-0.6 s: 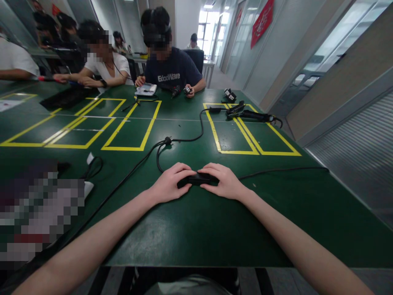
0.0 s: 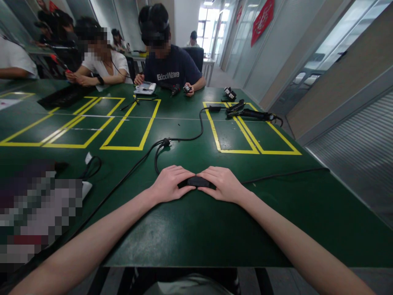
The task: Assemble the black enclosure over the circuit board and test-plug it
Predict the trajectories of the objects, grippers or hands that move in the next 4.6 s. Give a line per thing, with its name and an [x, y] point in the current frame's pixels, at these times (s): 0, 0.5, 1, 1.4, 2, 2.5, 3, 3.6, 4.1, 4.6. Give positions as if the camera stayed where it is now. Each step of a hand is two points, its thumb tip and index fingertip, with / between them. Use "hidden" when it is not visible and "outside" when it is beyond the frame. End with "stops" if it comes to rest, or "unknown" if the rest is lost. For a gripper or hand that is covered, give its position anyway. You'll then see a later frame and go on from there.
black enclosure top cover: [197, 180] [195, 179] [197, 179] [200, 179] [201, 179] [201, 176] [282, 132] [264, 148] [267, 148] [274, 146]
black enclosure bottom shell: [197, 185] [195, 185] [197, 184] [200, 185] [201, 184] [201, 181] [283, 136] [263, 152] [266, 151] [266, 154]
left hand: [195, 187]/[196, 179] [196, 181]/[194, 178] [195, 187]/[194, 177] [194, 189]/[202, 171] [194, 184]/[200, 173] [195, 185]/[202, 167] [192, 183]/[194, 178] stops
right hand: [198, 189]/[194, 179] [204, 184]/[194, 178] [203, 185]/[199, 178] [202, 183]/[199, 176] [203, 192]/[198, 176] [204, 183]/[201, 175] [270, 138]/[279, 137] [258, 152]/[265, 149] [265, 151]/[269, 148] [272, 150]/[280, 148]

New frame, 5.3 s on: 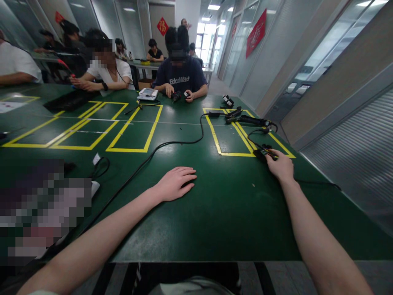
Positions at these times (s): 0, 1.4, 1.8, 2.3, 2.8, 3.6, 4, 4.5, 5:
green circuit board with attached black cables: hidden [198, 193] [198, 188] [199, 184] [198, 184] [197, 183] [198, 184] [199, 195] [195, 185]
left hand: [193, 184]/[198, 180] [197, 206]/[201, 180] [195, 199]/[200, 175] [192, 185]/[193, 183] [188, 183]/[189, 185] [183, 184]/[183, 183] [188, 185]/[185, 187] [194, 204]/[191, 188] [188, 191]/[186, 182]

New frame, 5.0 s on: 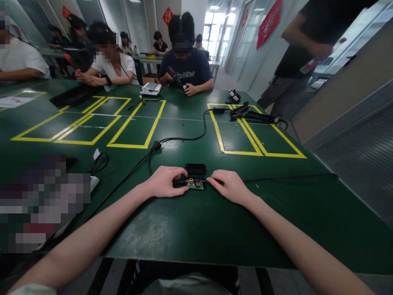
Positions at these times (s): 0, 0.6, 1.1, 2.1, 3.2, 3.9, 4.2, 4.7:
black enclosure top cover: [196, 169] [196, 169] [197, 173] [193, 184] hidden hidden hidden hidden
left hand: [187, 189]/[186, 180] [190, 181]/[186, 178] [192, 176]/[194, 171] [191, 193]/[194, 184] unknown
right hand: [206, 179]/[212, 187] [205, 180]/[210, 186] [204, 179]/[197, 166] [202, 191]/[195, 183] [140, 188]/[129, 187] [86, 198]/[65, 191] [86, 204]/[67, 194] [166, 185]/[153, 175]

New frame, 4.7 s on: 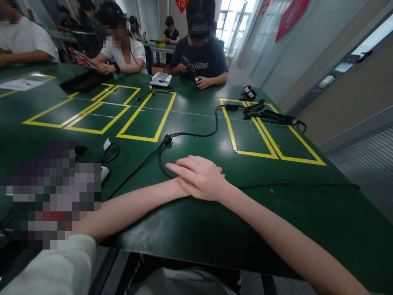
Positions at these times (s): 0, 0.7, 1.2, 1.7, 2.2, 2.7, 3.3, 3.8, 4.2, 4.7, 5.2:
green circuit board with attached black cables: hidden hidden hidden hidden hidden hidden [290, 159] [304, 156] [286, 155] [209, 181] [208, 176]
black enclosure top cover: hidden [214, 182] [210, 171] [319, 135] [292, 154] [294, 154] [298, 156] [271, 156] [247, 157] [211, 159] [211, 159]
black enclosure bottom shell: hidden [212, 188] [209, 175] [319, 140] [290, 158] [291, 158] [288, 160] [290, 157] [281, 157] [212, 189] [212, 189]
left hand: [222, 172]/[216, 179] [216, 199]/[209, 181] [215, 157]/[199, 160] [208, 175]/[192, 175] [208, 173]/[192, 175] [207, 172]/[191, 174] [206, 172]/[190, 173] [206, 172]/[191, 174] [206, 172]/[191, 174] [210, 186]/[203, 176] [210, 185]/[211, 171]
right hand: [177, 181]/[164, 170] [214, 176]/[212, 174] [213, 179]/[206, 163] [317, 140]/[318, 128] [283, 156]/[291, 151] [287, 156]/[294, 150] [297, 153]/[306, 150] [295, 155]/[301, 151] [277, 158]/[280, 154] [211, 187]/[204, 177] [211, 180]/[207, 169]

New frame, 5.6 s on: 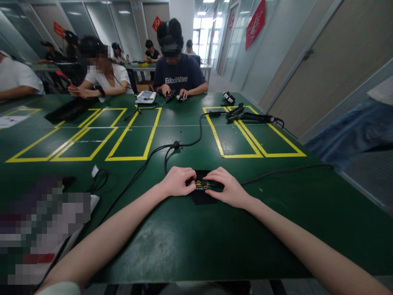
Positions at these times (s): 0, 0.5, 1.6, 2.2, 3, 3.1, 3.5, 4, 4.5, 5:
green circuit board with attached black cables: [202, 185] [200, 180] [199, 177] [201, 187] stops
black enclosure bottom shell: [204, 198] [204, 198] [204, 198] [204, 198] [200, 190] stops
left hand: [192, 183]/[193, 183] [190, 177]/[192, 176] [192, 166]/[179, 178] [193, 177]/[177, 182] [190, 187]/[189, 183] [191, 186]/[190, 184] [191, 189]/[189, 184] [188, 187]/[190, 183] [188, 176]/[186, 176] [191, 176]/[187, 172]
right hand: [206, 190]/[201, 181] [204, 185]/[200, 176] [215, 176]/[214, 178] [214, 183]/[214, 187] [213, 182]/[209, 185] [214, 181]/[210, 185] [211, 181]/[210, 187] [208, 181]/[209, 188] [211, 174]/[213, 179] [209, 174]/[208, 172]

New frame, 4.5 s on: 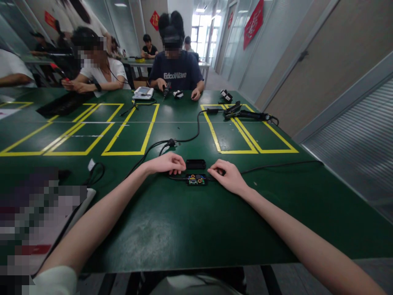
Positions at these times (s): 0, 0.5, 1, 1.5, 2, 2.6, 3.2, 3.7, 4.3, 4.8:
black enclosure top cover: [196, 164] [196, 169] [197, 170] [197, 171] [197, 172] [198, 173] [198, 179] [198, 180] [204, 175] [201, 175]
black enclosure bottom shell: [196, 184] [196, 184] [196, 184] [196, 184] [196, 184] [196, 184] [196, 184] [198, 185] [204, 180] [201, 180]
left hand: [185, 171]/[184, 170] [188, 171]/[185, 167] [187, 172]/[185, 167] [188, 167]/[185, 168] [189, 166]/[185, 169] [190, 162]/[186, 169] [191, 165]/[188, 171] [200, 181]/[194, 177] [207, 185]/[202, 175] [197, 183]/[199, 182]
right hand: [208, 169]/[210, 174] [206, 169]/[205, 167] [205, 172]/[204, 165] [208, 171]/[204, 166] [208, 170]/[203, 166] [211, 166]/[204, 164] [209, 170]/[203, 167] [205, 177]/[201, 175] [204, 183]/[202, 175] [204, 182]/[200, 175]

